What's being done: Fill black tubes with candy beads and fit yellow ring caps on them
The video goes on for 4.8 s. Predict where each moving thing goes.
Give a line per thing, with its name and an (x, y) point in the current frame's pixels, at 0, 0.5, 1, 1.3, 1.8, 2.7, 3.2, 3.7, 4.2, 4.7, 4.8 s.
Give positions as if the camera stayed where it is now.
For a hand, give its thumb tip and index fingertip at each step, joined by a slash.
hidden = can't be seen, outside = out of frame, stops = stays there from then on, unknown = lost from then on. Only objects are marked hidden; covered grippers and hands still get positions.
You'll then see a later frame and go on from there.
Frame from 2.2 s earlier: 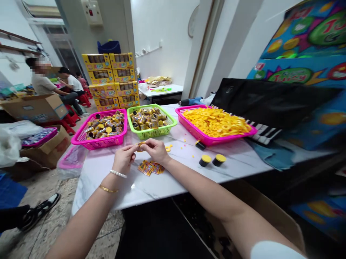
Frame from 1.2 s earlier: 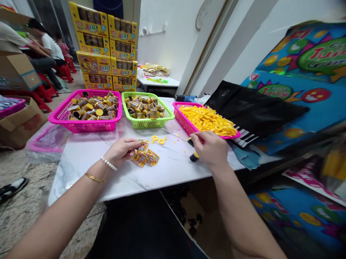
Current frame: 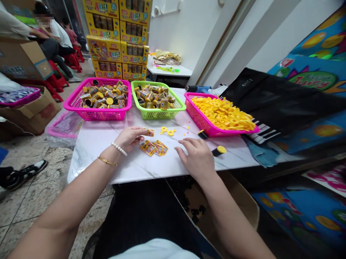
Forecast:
black tube with yellow cap: (192, 146) (193, 146) (194, 146) (185, 143) (163, 135) (163, 133) (164, 140) (158, 139) (161, 144) stops
printed yellow label sleeve: (149, 133) (150, 132) (152, 134) (151, 135) (152, 133) (152, 132) (160, 139) (155, 137) (159, 143) (161, 144) (159, 146)
left hand: (150, 132)/(150, 132) (150, 132)/(151, 132) (151, 132)/(151, 132) (151, 133)/(150, 133) (153, 133)/(152, 132) (153, 128)/(151, 131) (160, 139)/(158, 136) (162, 147)/(161, 140) (162, 138)/(161, 142) (163, 135)/(159, 146) (163, 134)/(159, 147)
right hand: (176, 148)/(177, 143) (170, 132)/(171, 131) (166, 135)/(167, 132) (177, 139)/(179, 130) (169, 135)/(166, 130) (161, 135)/(167, 131) (164, 144)/(165, 134) (161, 144)/(162, 142) (165, 144)/(165, 141) (164, 148)/(166, 144) (163, 148)/(163, 144)

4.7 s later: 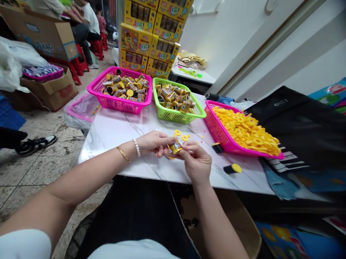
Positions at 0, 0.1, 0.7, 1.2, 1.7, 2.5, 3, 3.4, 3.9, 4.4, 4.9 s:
black tube with yellow cap: (176, 147) (174, 148) (196, 141) (193, 141) stops
black tube with yellow cap: (232, 169) (232, 169) (232, 169) (232, 169) (232, 169) (232, 169) (232, 169) (232, 169) (232, 169) (201, 156) (187, 146)
printed yellow label sleeve: (175, 146) (173, 147) (194, 140) (191, 143) stops
printed yellow label sleeve: hidden hidden hidden hidden (164, 142) (176, 147) (179, 146) (177, 143) (173, 145) (173, 144) (173, 142)
left hand: (181, 138)/(173, 148) (180, 136)/(173, 149) (173, 142)/(170, 140) (166, 143)/(164, 143) (166, 138)/(165, 138) (177, 141)/(170, 144) (183, 136)/(172, 148) (179, 142)/(170, 142) (178, 146)/(170, 146) (174, 141)/(172, 144) (176, 139)/(170, 142)
right hand: (179, 151)/(181, 148) (177, 151)/(178, 147) (192, 142)/(193, 138) (243, 159)/(242, 158) (190, 151)/(187, 149) (183, 143)/(180, 152) (186, 142)/(179, 150) (177, 144)/(175, 147) (204, 151)/(206, 148) (204, 158)/(203, 149) (190, 145)/(189, 143)

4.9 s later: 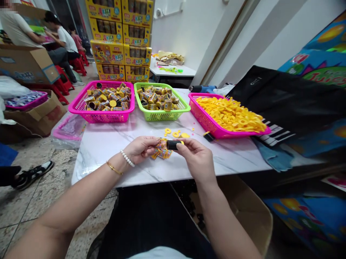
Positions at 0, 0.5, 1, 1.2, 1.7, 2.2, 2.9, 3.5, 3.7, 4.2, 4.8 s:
black tube with yellow cap: (175, 145) (175, 145) (175, 148) (181, 148) (170, 150) (167, 149) (168, 152) (164, 153) (163, 153) (165, 155) (162, 153)
printed yellow label sleeve: (162, 144) (163, 144) (164, 145) (167, 143) (161, 147) (163, 148) (167, 151) (165, 152) (164, 152) (165, 154) (163, 153)
left hand: (164, 141)/(160, 144) (165, 140)/(162, 145) (164, 141)/(162, 147) (163, 136)/(162, 137) (169, 154)/(166, 146) (169, 149)/(168, 145) (171, 144)/(165, 152) (170, 142)/(166, 155) (170, 143)/(165, 155) (171, 144)/(164, 157) (170, 141)/(164, 157)
right hand: (176, 144)/(176, 142) (180, 141)/(178, 144) (170, 153)/(178, 146) (175, 152)/(183, 144) (175, 158)/(176, 146) (172, 154)/(171, 146) (172, 154)/(173, 150) (169, 157)/(170, 155) (167, 158)/(167, 155) (167, 159)/(168, 156) (165, 159)/(164, 156)

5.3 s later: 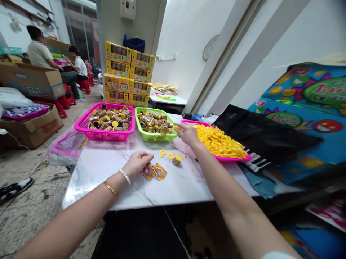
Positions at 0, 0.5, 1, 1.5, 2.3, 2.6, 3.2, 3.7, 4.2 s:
printed yellow label sleeve: hidden (150, 169) (159, 166) (157, 166) (158, 161) (158, 161) stops
left hand: (155, 153)/(152, 160) (152, 166)/(150, 166) (157, 164)/(155, 167) (157, 162)/(156, 164) (156, 153)/(154, 160) (157, 155)/(154, 159) (159, 161)/(154, 161) (155, 151)/(152, 157) (162, 160)/(154, 162)
right hand: (178, 128)/(174, 125) (177, 175)/(172, 170) (161, 166)/(157, 170) (159, 167)/(161, 170) (162, 158)/(159, 165) (161, 159)/(159, 165) (161, 163)/(159, 165) stops

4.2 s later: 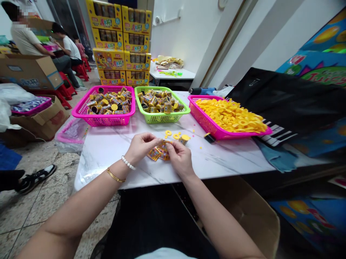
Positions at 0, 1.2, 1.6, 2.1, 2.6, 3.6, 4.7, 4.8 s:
black tube with yellow cap: (209, 138) hidden hidden (177, 147) (172, 150) (172, 145) (165, 149) (165, 148)
printed yellow label sleeve: (162, 145) (159, 151) (162, 148) stops
left hand: (166, 140)/(157, 143) (164, 149)/(159, 151) (165, 144)/(157, 147) (163, 143)/(159, 145) (163, 141)/(160, 145) (162, 139)/(161, 143) (168, 153)/(165, 146) (168, 152)/(166, 144)
right hand: (166, 143)/(164, 147) (205, 139)/(205, 138) (207, 137)/(206, 132) (179, 150)/(178, 142) (170, 151)/(175, 146) (168, 149)/(174, 144) (169, 154)/(168, 146) (170, 154)/(170, 145)

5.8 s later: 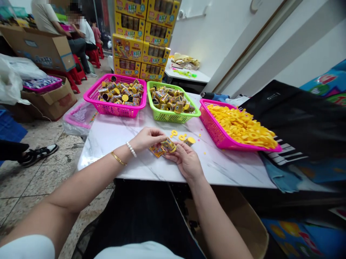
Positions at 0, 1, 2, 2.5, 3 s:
black tube with yellow cap: (190, 142) (190, 142) (190, 142) (189, 139) (189, 106)
black tube with yellow cap: (169, 147) (168, 145) (170, 153) (194, 143) (192, 110)
printed yellow label sleeve: (188, 143) (188, 143) (188, 143) (186, 142) (188, 108)
printed yellow label sleeve: (168, 145) (166, 144) (168, 153) (193, 142) (191, 110)
left hand: (171, 140)/(167, 140) (170, 151)/(169, 147) (176, 141)/(168, 149) (162, 141)/(159, 143) (164, 145)/(162, 146)
right hand: (175, 146)/(173, 145) (170, 150)/(173, 147) (170, 154)/(171, 148) (189, 145)/(190, 139) (190, 103)/(194, 100)

